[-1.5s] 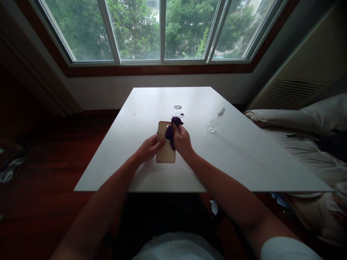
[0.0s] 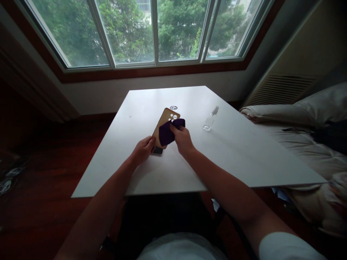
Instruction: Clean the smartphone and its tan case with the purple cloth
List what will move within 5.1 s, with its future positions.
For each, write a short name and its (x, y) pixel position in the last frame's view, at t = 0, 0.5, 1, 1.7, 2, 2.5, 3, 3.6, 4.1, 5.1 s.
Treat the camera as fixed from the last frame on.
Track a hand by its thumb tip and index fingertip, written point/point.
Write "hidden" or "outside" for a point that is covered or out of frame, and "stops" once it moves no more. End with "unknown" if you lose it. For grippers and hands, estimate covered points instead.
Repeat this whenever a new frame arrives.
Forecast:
tan phone case: (165, 128) (158, 122) (141, 125) (147, 131) (144, 135) (141, 138) stops
purple cloth: (170, 131) (160, 136) (177, 124) (179, 124) (174, 127) (176, 127) (179, 127) (175, 131) (174, 124) (158, 136)
smartphone: (158, 149) (158, 149) (158, 149) (158, 149) (158, 149) (167, 137) (167, 126) (147, 131) (151, 126) (140, 129)
left hand: (156, 138)/(153, 147) (147, 132)/(147, 140) (136, 131)/(137, 137) (140, 135)/(141, 139) (136, 139)/(135, 139) (170, 147)/(162, 142) (162, 138)/(159, 128) (146, 133)/(145, 127) (151, 128)/(152, 126) (146, 128)/(149, 129)
right hand: (170, 124)/(169, 125) (156, 136)/(156, 136) (175, 122)/(175, 122) (180, 121)/(178, 122) (175, 121)/(172, 126) (173, 126)/(174, 126) (178, 125)/(178, 124) (176, 123)/(175, 126) (175, 119)/(171, 121) (156, 136)/(162, 127)

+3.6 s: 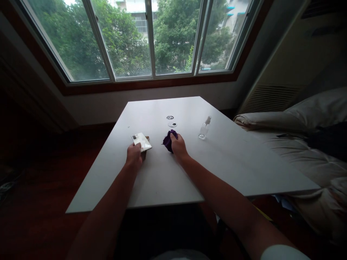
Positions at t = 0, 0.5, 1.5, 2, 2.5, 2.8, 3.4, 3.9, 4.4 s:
purple cloth: (170, 141) (168, 134) (154, 146) (165, 137) (174, 133) (167, 132) (144, 149) (158, 135) (144, 143)
smartphone: (142, 142) (150, 139) (150, 141) (159, 147) (164, 143) (162, 139) (146, 140) (155, 147) (149, 141)
left hand: (143, 143)/(142, 137) (147, 138)/(148, 136) (142, 139)/(146, 139) (153, 142)/(156, 142) (169, 155)/(162, 137) (165, 148)/(161, 134) (130, 135)/(150, 133) (149, 138)/(158, 133) (135, 135)/(151, 133)
right hand: (171, 133)/(170, 135) (169, 130)/(166, 131) (151, 146)/(157, 137) (162, 135)/(168, 130) (171, 131)/(173, 129) (167, 134)/(167, 125) (144, 156)/(136, 147) (158, 138)/(158, 127) (145, 150)/(141, 138)

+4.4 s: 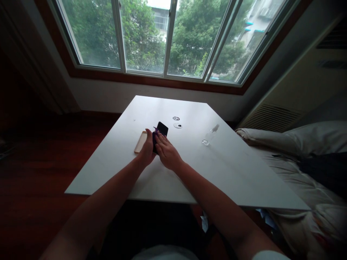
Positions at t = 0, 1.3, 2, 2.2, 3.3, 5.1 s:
purple cloth: (157, 138) (165, 135) (153, 147) (153, 147) (170, 134) (160, 144)
smartphone: (160, 136) (163, 142) (154, 139) (153, 139) (165, 143) (155, 136)
left hand: (149, 129)/(164, 130) (151, 129)/(167, 132) (137, 130)/(159, 131) (138, 129)/(158, 131) (161, 134)/(165, 138) (153, 132)/(153, 139)
right hand: (157, 145)/(154, 133) (165, 140)/(162, 132) (157, 154)/(148, 148) (156, 155)/(148, 147) (170, 135)/(175, 129) (155, 149)/(155, 143)

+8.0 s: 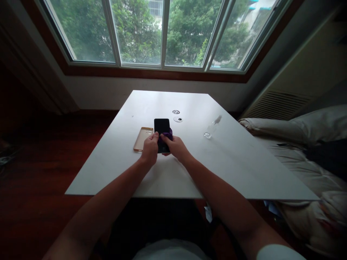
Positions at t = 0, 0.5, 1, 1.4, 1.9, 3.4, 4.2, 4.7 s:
purple cloth: (167, 136) (160, 142) (164, 137) (165, 140) (166, 141) (162, 141) (172, 136) (165, 140)
smartphone: (162, 136) (155, 135) (157, 135) (162, 134) (167, 132) (156, 129) stops
left hand: (160, 131)/(162, 136) (150, 130)/(153, 134) (154, 130)/(157, 132) (153, 129)/(161, 135) (146, 126)/(169, 132) (157, 130)/(157, 130) stops
right hand: (160, 135)/(162, 141) (154, 151)/(155, 140) (157, 138)/(159, 138) (154, 149)/(157, 143) (155, 144)/(159, 136) (157, 141)/(157, 134) (175, 126)/(165, 128) (157, 140)/(156, 136)

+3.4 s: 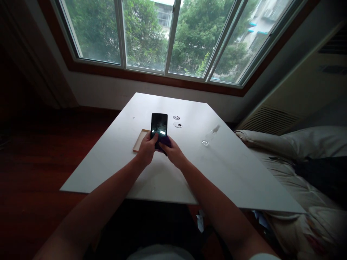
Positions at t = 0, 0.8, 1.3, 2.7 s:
purple cloth: (164, 144) (174, 140) (167, 143) (201, 133)
smartphone: (159, 131) (157, 130) (157, 132) (174, 141)
left hand: (161, 133)/(160, 132) (158, 131)/(158, 130) (159, 133)/(158, 133) (175, 143)/(173, 141)
right hand: (160, 143)/(160, 137) (178, 130)/(167, 131) (160, 142)/(158, 139) (201, 129)/(198, 129)

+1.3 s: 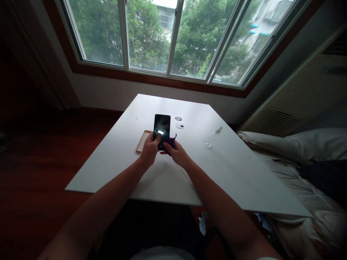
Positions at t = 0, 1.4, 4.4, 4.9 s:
purple cloth: (171, 144) (205, 134) (183, 134) (166, 144)
smartphone: (162, 133) (178, 142) hidden (170, 146)
left hand: (163, 134)/(162, 134) (179, 144)/(177, 142) unknown
right hand: (164, 143)/(162, 140) (205, 130)/(201, 130) (184, 134)/(181, 131) (169, 143)/(164, 139)

